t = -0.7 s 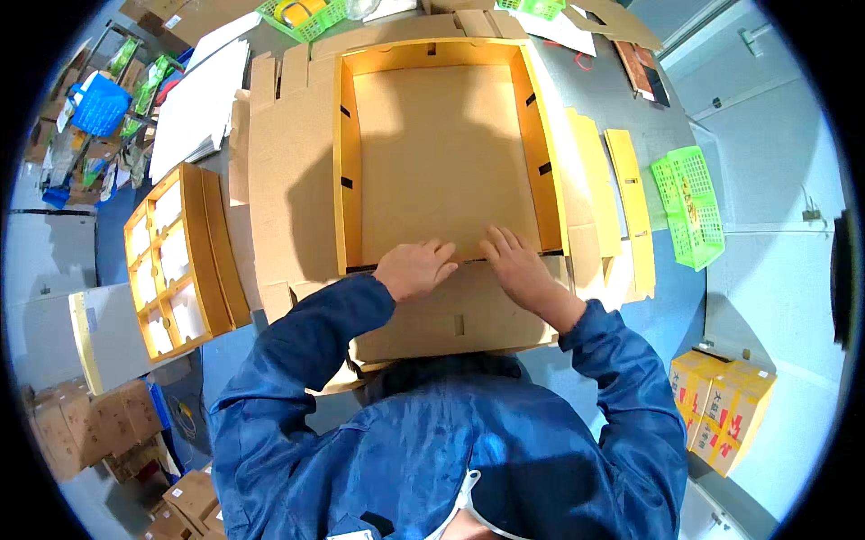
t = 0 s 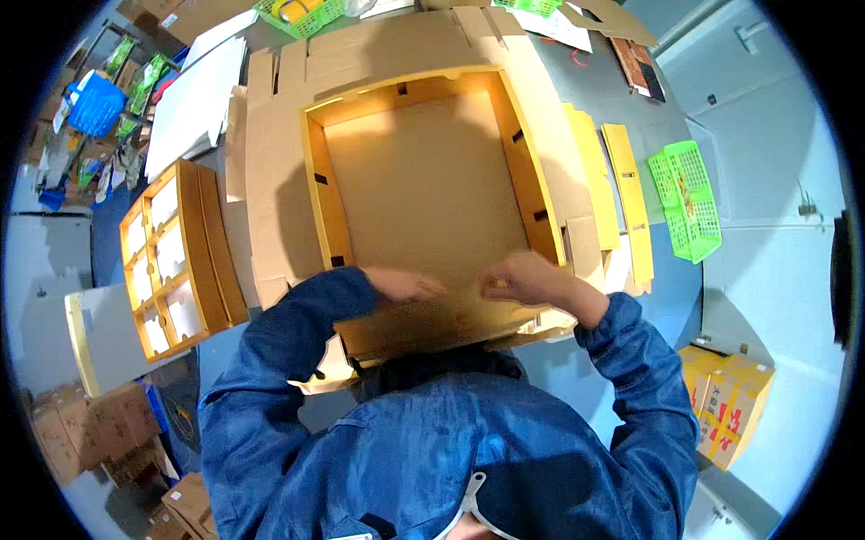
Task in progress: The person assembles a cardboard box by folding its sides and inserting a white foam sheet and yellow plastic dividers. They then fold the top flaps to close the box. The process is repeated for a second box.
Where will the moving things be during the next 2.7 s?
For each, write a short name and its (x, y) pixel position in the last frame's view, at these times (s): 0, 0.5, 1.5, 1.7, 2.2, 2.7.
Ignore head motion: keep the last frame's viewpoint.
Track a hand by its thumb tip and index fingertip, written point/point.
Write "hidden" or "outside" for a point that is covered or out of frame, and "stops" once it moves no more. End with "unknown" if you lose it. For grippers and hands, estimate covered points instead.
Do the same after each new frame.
yellow cardboard box tray: (430, 209) (412, 177) (418, 182) (410, 178) (407, 186) (420, 239)
left hand: (429, 304)/(440, 297) (377, 322)/(377, 279) (350, 316)/(355, 309) (465, 325)/(463, 301) (280, 243)/(261, 226) (317, 319)/(296, 298)
right hand: (490, 297)/(487, 287) (525, 266)/(506, 227) (527, 274)/(518, 273) (557, 193)/(552, 163) (521, 246)/(534, 215) (599, 220)/(601, 208)

